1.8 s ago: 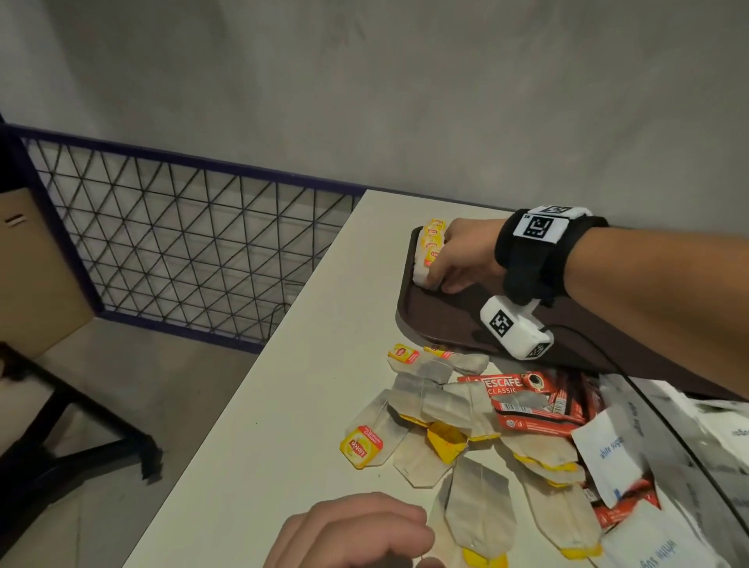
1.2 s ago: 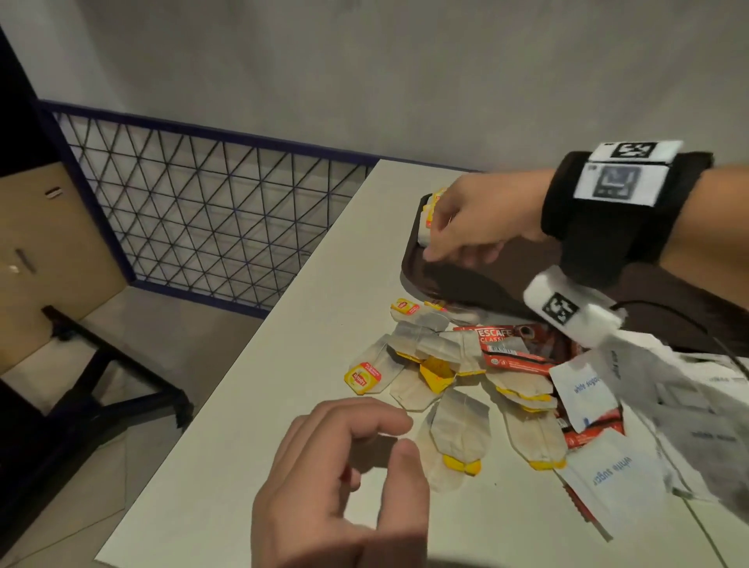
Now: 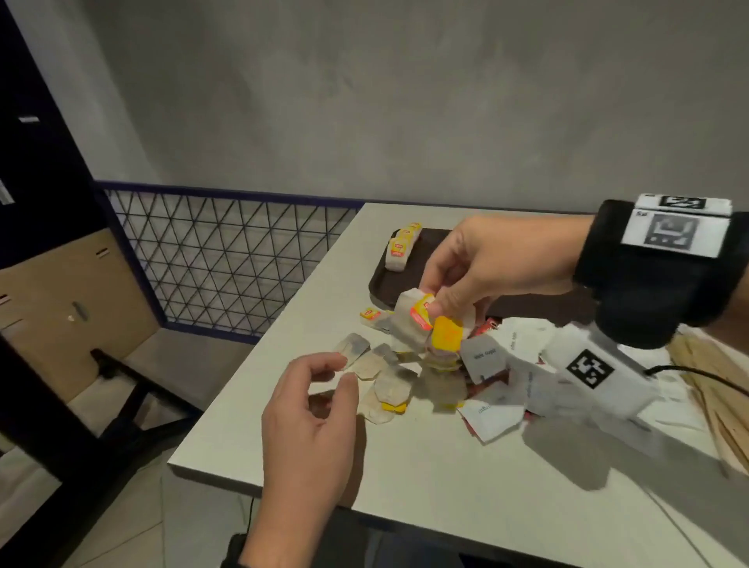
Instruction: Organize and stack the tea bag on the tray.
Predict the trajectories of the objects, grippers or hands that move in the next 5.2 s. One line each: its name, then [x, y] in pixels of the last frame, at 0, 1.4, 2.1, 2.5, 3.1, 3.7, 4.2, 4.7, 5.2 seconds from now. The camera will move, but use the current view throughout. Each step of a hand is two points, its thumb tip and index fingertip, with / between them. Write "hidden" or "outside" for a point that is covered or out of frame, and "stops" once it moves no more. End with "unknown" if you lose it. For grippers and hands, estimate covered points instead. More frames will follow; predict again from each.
Lipton tea bag with yellow tag: [412, 314] [506, 415] [485, 401] [470, 392] [508, 412] [521, 421] [539, 438] [543, 438] [550, 437]
Lipton tea bag with yellow tag: [447, 333] [618, 449] [554, 449] [534, 427] [561, 466] [573, 478] [589, 511] [586, 520] [588, 511]
left hand: [348, 373]/[349, 363] [551, 419]/[564, 413] [545, 417]/[535, 399] [523, 402]/[507, 378] [567, 438]/[565, 413] [587, 461]/[577, 413] [619, 508]/[602, 443] [608, 492]/[604, 432] [575, 429]/[600, 433]
right hand: [429, 312]/[424, 309] [645, 442]/[636, 452] [610, 496]/[590, 425] [654, 487]/[640, 471] [610, 441]/[578, 423] [607, 443]/[610, 446] [617, 481]/[615, 472] [656, 517]/[604, 483] [626, 507]/[633, 500]

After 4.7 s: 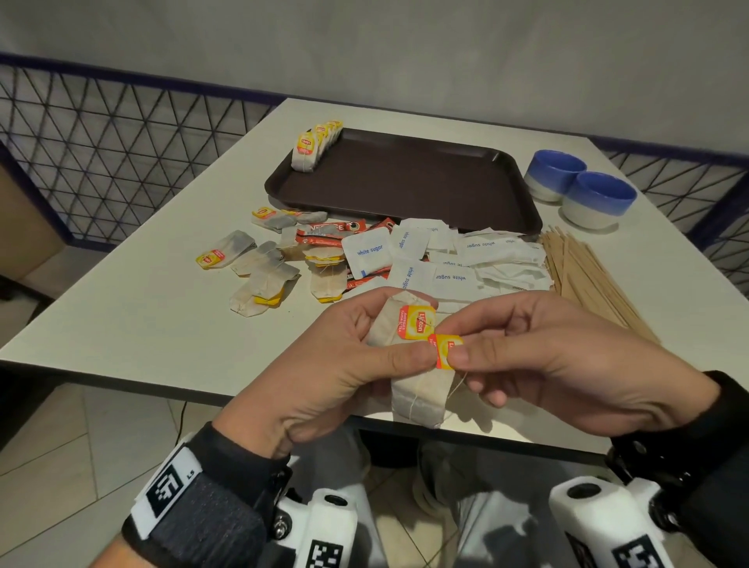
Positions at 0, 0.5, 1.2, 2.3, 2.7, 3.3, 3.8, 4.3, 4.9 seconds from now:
Lipton tea bag with yellow tag: [404, 322] [409, 320] [385, 301] [398, 313] [398, 313] [382, 302] [385, 311] [386, 309] [365, 296]
Lipton tea bag with yellow tag: [424, 386] [428, 379] [426, 341] [430, 371] [435, 368] [449, 332] [443, 332] [438, 319] [444, 334]
left hand: [432, 357]/[441, 307] [409, 302]/[438, 308] [423, 328]/[423, 286] [428, 333]/[428, 291] [436, 357]/[427, 294] [435, 340]/[400, 280] [439, 346]/[404, 281] [436, 342]/[401, 278] [412, 306]/[381, 272]
right hand: [457, 371]/[431, 351] [444, 369]/[449, 361] [451, 326]/[436, 325] [439, 349]/[431, 297] [439, 340]/[434, 328] [450, 320]/[452, 328] [440, 317]/[444, 324] [437, 309]/[443, 315] [441, 323]/[443, 323]

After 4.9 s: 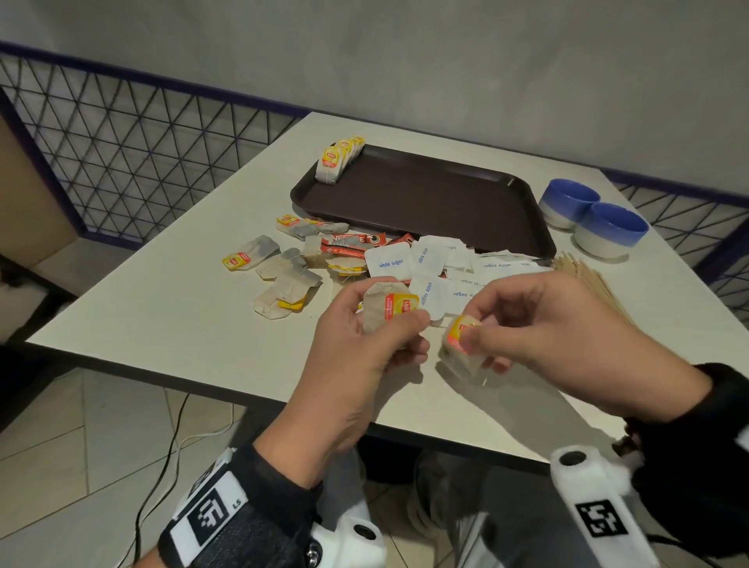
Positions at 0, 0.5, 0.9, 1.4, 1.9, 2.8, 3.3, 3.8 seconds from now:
Lipton tea bag with yellow tag: [390, 307] [415, 322] [419, 325] [427, 326] [432, 325] stops
Lipton tea bag with yellow tag: [465, 349] [470, 380] [470, 380] [470, 380] [470, 380] [470, 380] [470, 380] [470, 390]
left hand: [435, 320]/[405, 285] [405, 309]/[423, 317] [415, 309]/[433, 321] [411, 299]/[443, 323] [417, 307]/[436, 337] [452, 333]/[459, 331] [438, 330]/[450, 331] [445, 324]/[446, 335]
right hand: [462, 338]/[465, 338] [468, 334]/[477, 341] [441, 330]/[445, 329] [449, 311]/[445, 306] [447, 306]/[440, 297] [454, 316]/[453, 319] [486, 341]/[491, 348] [465, 380]/[475, 366]

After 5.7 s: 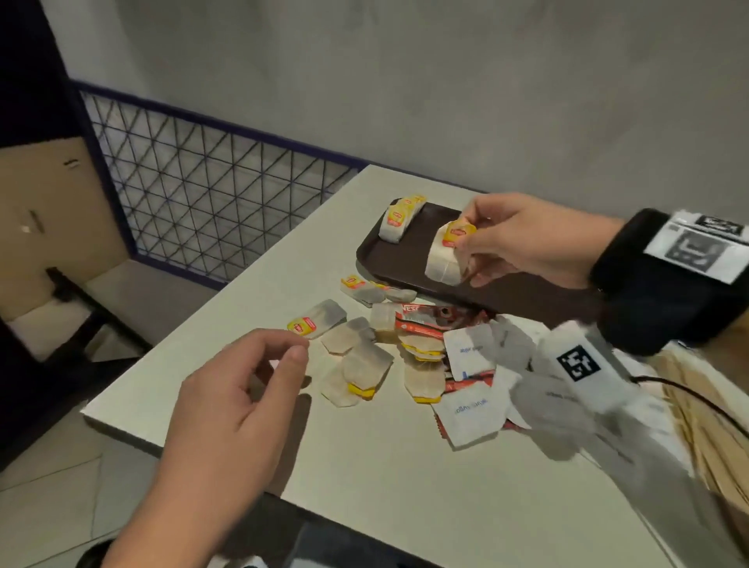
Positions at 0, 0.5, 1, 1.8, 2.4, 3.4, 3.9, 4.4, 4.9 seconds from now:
Lipton tea bag with yellow tag: [446, 248] [387, 234] hidden hidden hidden hidden hidden hidden hidden
Lipton tea bag with yellow tag: [446, 259] [389, 241] hidden hidden [371, 228] [371, 228] hidden hidden hidden
Lipton tea bag with yellow tag: [317, 320] [317, 320] [317, 320] [317, 320] [310, 315] [332, 308] [386, 239] stops
right hand: [455, 255]/[456, 242] [395, 240]/[393, 233] unknown

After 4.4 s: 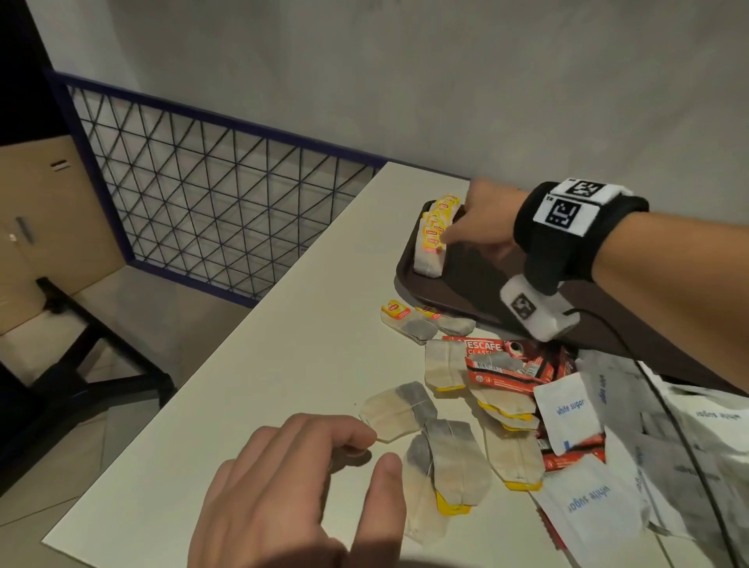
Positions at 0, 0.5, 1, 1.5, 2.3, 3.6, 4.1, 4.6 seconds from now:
pair of Lipton tea bags: [424, 321] [424, 321] [389, 355] [378, 326] outside [621, 172] [616, 175] [613, 174]
left hand: [420, 506]/[376, 453] [393, 469]/[382, 466] [385, 457]/[380, 479] [376, 454]/[372, 469] [684, 88]/[605, 126] [564, 181]/[553, 185] [586, 173]/[543, 189] [549, 178]/[552, 189]
right hand: [443, 240]/[464, 231] [416, 332]/[428, 322] [371, 327]/[405, 317] [382, 330]/[377, 303] [622, 142]/[660, 98] [593, 187]/[564, 155] [565, 191]/[591, 150] [591, 166]/[599, 148]

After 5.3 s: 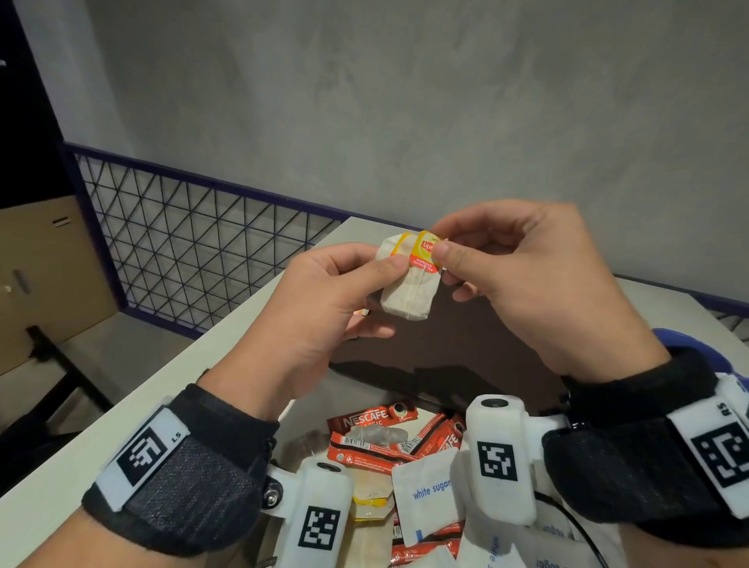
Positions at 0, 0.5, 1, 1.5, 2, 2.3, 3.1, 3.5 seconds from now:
pair of Lipton tea bags: [411, 274] [425, 282] [419, 287] [429, 257] [411, 268] [411, 265] stops
left hand: [403, 263]/[412, 268] [401, 261]/[420, 272] [407, 276]/[423, 281] [377, 251]/[390, 257] [322, 234]/[330, 235] [323, 241]/[329, 244] [322, 248]/[325, 246] [323, 249]/[325, 247]
right hand: [434, 247]/[430, 240] [436, 257]/[438, 248] [419, 267]/[429, 244] [418, 246]/[435, 246] [412, 264]/[418, 265] [404, 273]/[414, 272] [416, 281]/[423, 257] [401, 279]/[417, 254]

